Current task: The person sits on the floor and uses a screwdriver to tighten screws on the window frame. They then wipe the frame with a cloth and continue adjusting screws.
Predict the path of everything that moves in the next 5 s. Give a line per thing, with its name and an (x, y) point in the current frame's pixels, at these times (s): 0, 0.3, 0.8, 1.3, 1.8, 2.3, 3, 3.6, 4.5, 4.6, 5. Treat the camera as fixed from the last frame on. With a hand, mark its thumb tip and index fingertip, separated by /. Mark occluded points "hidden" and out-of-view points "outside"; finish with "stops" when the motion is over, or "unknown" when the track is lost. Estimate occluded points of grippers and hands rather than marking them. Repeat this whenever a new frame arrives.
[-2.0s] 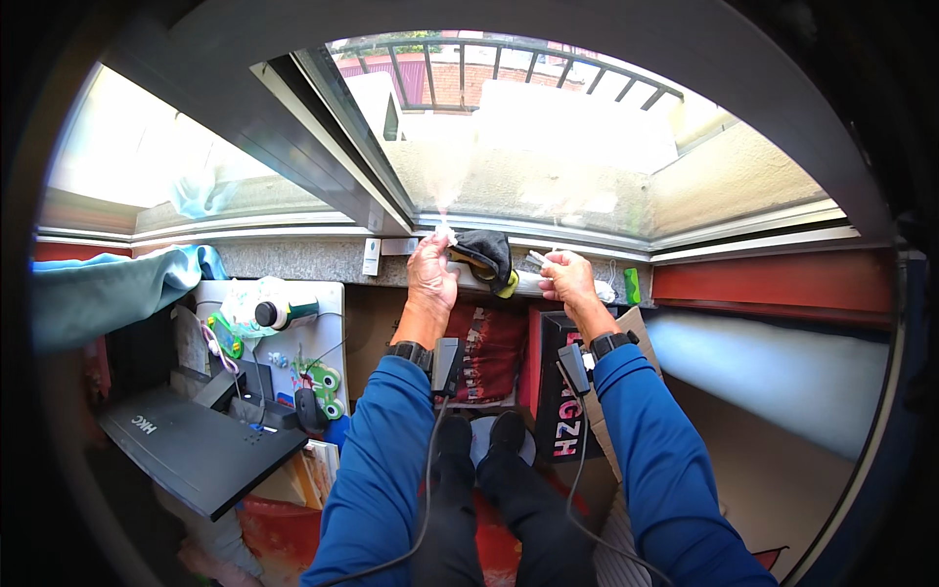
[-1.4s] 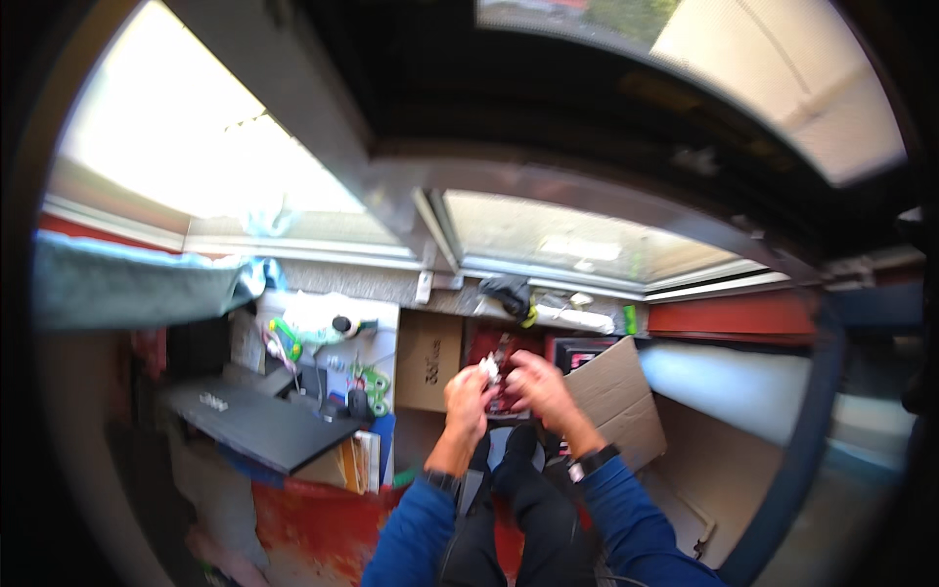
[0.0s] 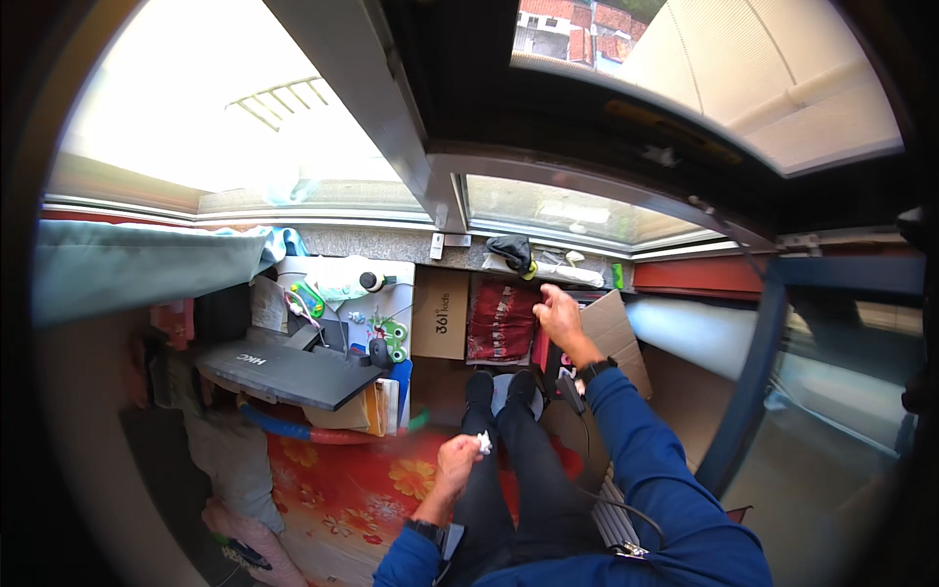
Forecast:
gray and yellow cloth: (512, 254) (506, 248) (517, 251) (560, 175) (522, 168) (552, 170) (507, 155) (490, 153) (500, 137) (452, 125) (544, 152)
crumpled white tissue: (483, 443) (467, 462) (473, 460) (480, 447) (481, 446) (480, 438) (477, 441) (481, 436) (464, 447) stops
left hand: (477, 440)/(483, 443) (462, 460)/(468, 460) (465, 458)/(470, 459) (472, 443)/(478, 445) (473, 442)/(478, 446) (473, 435)/(478, 438) (471, 438)/(476, 441) (472, 435)/(477, 439) (458, 442)/(465, 445) (454, 443)/(460, 445) (452, 440)/(458, 441)
right hand: (538, 306)/(543, 288) (516, 268)/(523, 245) (540, 264)/(538, 254) (610, 172)/(603, 143) (556, 175)/(582, 146) (564, 159)/(577, 158) (523, 144)/(532, 154) (517, 160)/(524, 146) (513, 136)/(506, 125) (460, 136)/(453, 129) (573, 149)/(575, 152)

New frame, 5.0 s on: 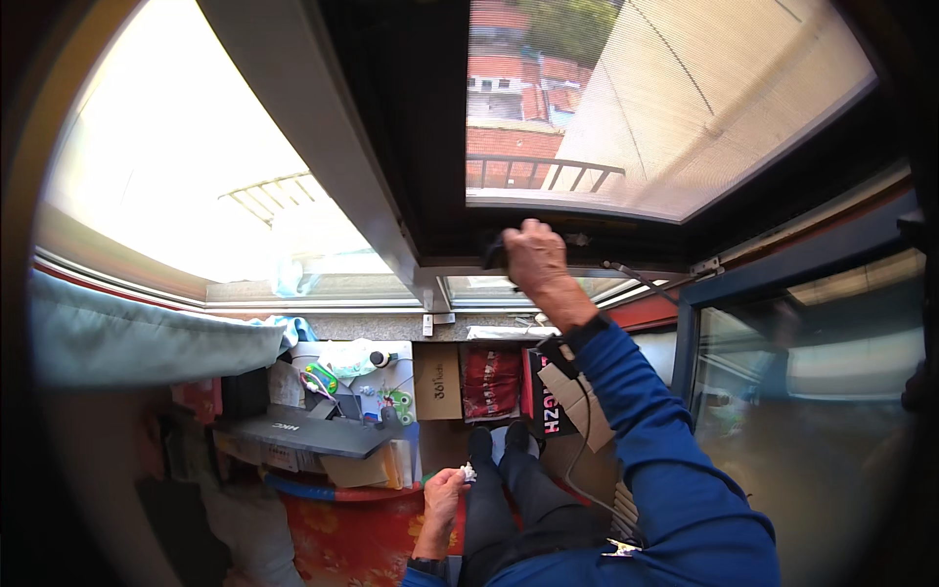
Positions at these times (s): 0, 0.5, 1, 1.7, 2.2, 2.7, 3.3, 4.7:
gray and yellow cloth: (496, 252) (551, 249) (550, 249) (566, 250) (533, 250) (460, 254) (442, 244) (582, 316)
crumpled white tissue: (468, 473) (463, 477) (465, 467) (471, 474) (466, 481) (475, 475) (460, 482) (531, 299)
left hand: (461, 472)/(466, 472) (456, 476)/(461, 478) (458, 465)/(464, 467) (465, 472)/(471, 473) (460, 479)/(465, 480) (469, 473)/(474, 476) (453, 481)/(458, 483) (520, 281)/(531, 282)
right hand: (516, 245)/(518, 247) (569, 248)/(569, 244) (564, 246)/(567, 244) (566, 246)/(581, 246) (549, 242)/(554, 239) (485, 241)/(489, 241) (457, 253)/(456, 247) (599, 326)/(604, 304)

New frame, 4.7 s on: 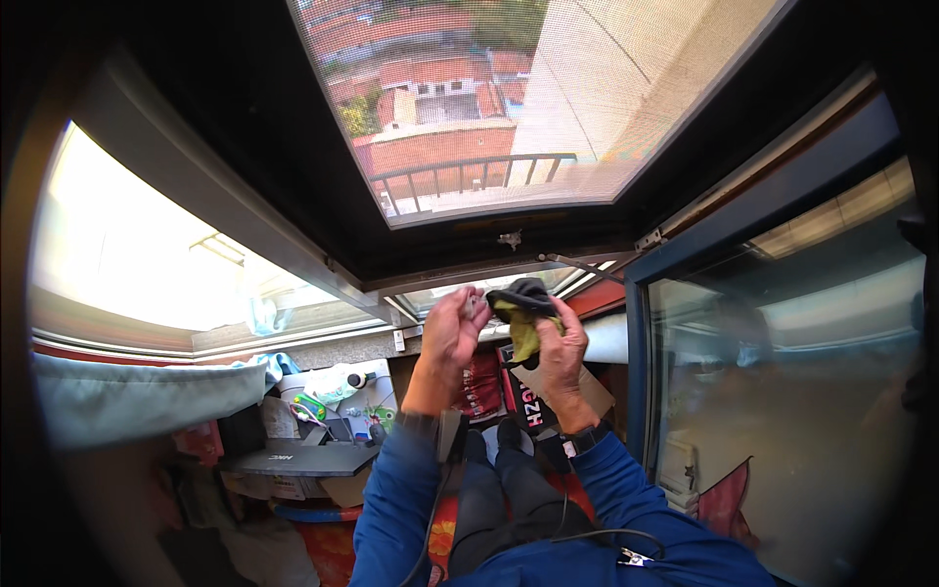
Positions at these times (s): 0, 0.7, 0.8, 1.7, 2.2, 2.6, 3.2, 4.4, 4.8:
gray and yellow cloth: (522, 313) (550, 332) (553, 330) (560, 232) (589, 240) (592, 238) (533, 242) (463, 277) (389, 276)
crumpled white tissue: (474, 304) (512, 239) (506, 247) (454, 315) (449, 413) (435, 426) (460, 423) (442, 461) (434, 473)
left hand: (460, 288)/(470, 287) (503, 238)/(503, 237) (493, 246)/(495, 245) (443, 303)/(444, 297) (435, 401)/(436, 397) (424, 418)/(426, 414) (452, 415)/(455, 411) (438, 451)/(439, 447) (427, 462)/(428, 458)
right hand: (541, 320)/(544, 297) (565, 337)/(572, 319) (568, 334)/(575, 316) (554, 245)/(551, 243) (597, 238)/(600, 241) (603, 239)/(607, 242) (554, 247)/(556, 240) (466, 249)/(469, 249) (389, 270)/(391, 262)

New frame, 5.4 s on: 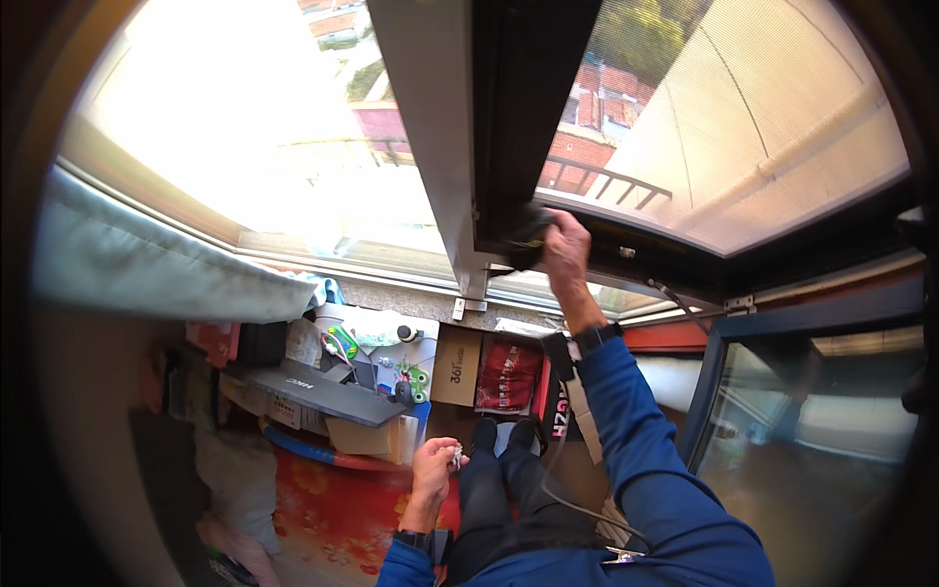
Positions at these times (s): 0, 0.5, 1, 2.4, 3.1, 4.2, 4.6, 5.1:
gray and yellow cloth: (525, 238) (507, 239) (705, 274) (573, 231) (504, 235) (600, 251) (600, 244) (600, 238)
crumpled white tissue: (456, 456) (455, 459) (467, 444) (457, 445) (440, 456) (467, 464) (447, 487) (439, 503)
left hand: (453, 447)/(455, 443) (450, 447)/(452, 442) (464, 432)/(465, 429) (453, 434)/(454, 430) (433, 447)/(434, 443) (463, 454)/(465, 446) (440, 482)/(440, 473) (433, 499)/(429, 490)
right hand: (534, 218)/(527, 210) (528, 231)/(526, 219) (708, 287)/(723, 277) (582, 235)/(594, 225) (503, 229)/(507, 223) (626, 267)/(620, 242) (625, 262)/(625, 241) (623, 256)/(625, 237)

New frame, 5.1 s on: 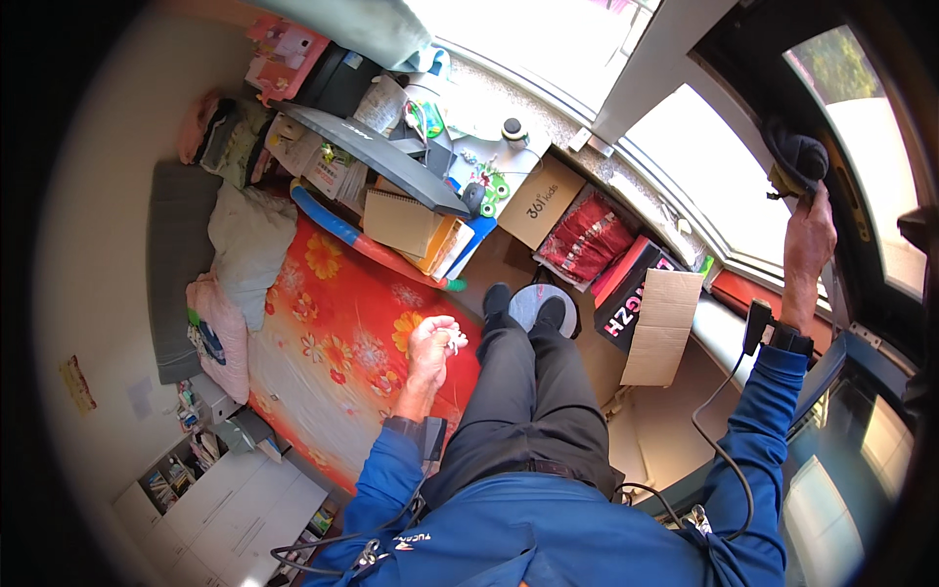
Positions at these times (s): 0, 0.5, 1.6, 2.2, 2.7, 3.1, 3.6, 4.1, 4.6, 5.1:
gray and yellow cloth: (795, 158) (807, 162) (820, 155) (570, 285) (506, 297) (534, 296) (555, 315) (527, 294) (501, 293) (487, 298)
crumpled white tissue: (453, 340) (462, 322) (503, 285) (486, 291) hidden hidden hidden hidden hidden hidden
gray-framed glass window sash: (844, 470) (844, 470) (844, 470) (844, 470) (844, 470) (844, 470) (855, 495) (837, 454) (871, 404) (892, 332)
left hand: (449, 333)/(450, 320) (458, 313)/(458, 303) (504, 278)/(507, 272) (486, 283)/(493, 278) (503, 305)/(515, 299) (530, 302)/(543, 292) (553, 322)/(563, 313) (526, 304)/(535, 291) (498, 303)/(508, 291) (487, 305)/(494, 288)
right hand: (809, 195)/(818, 179) (815, 194)/(825, 177) (826, 187)/(838, 176) (581, 299)/(584, 284) (512, 318)/(518, 298) (671, 475)/(675, 460) (626, 558)/(676, 559) (610, 490)/(661, 509) (599, 286)/(679, 363) (655, 119)/(731, 106)

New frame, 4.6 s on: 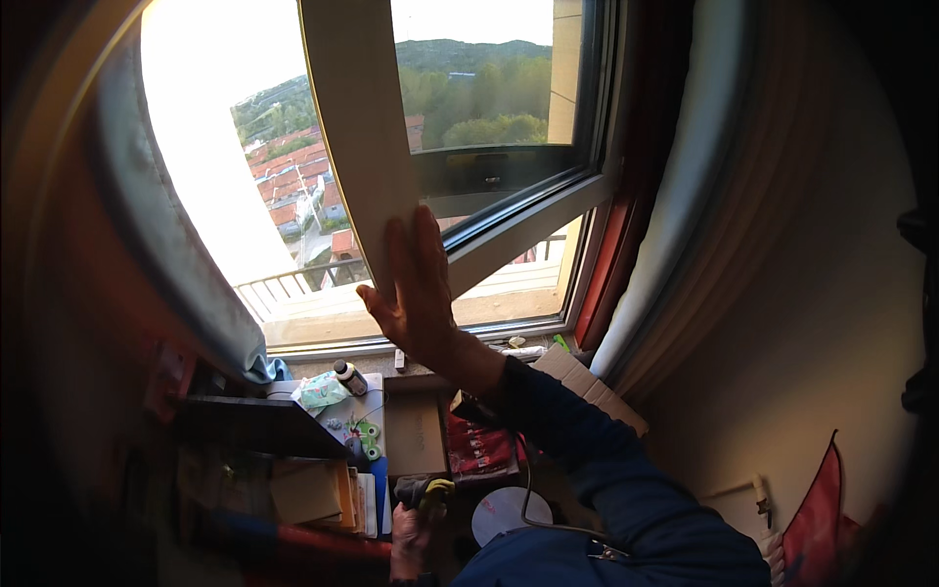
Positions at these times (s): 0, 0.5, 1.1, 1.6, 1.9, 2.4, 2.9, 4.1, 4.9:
gray and yellow cloth: (423, 493) (417, 508) (449, 485) (536, 473) (573, 401) (571, 399) (571, 399) hidden hidden
crumpled white tissue: hidden hidden hidden (527, 508) (545, 472) (543, 457) (537, 502) outside outside
gray-framed glass window sash: (469, 103) (462, 106) (468, 223) (468, 223) (468, 223) (468, 223) (468, 223) hidden hidden
left hand: (426, 501)/(425, 486) (419, 511)/(414, 495) (452, 490)/(452, 481) (525, 501)/(521, 489) (542, 468)/(540, 457) (520, 445)/(540, 441) (533, 499)/(529, 490) outside outside
right hand: (370, 289)/(395, 223) (356, 228)/(361, 178) (459, 387)/(459, 355) (546, 474)/(538, 467) (580, 402)/(572, 400) (595, 430)/(594, 420) (556, 498)/(545, 498) outside outside

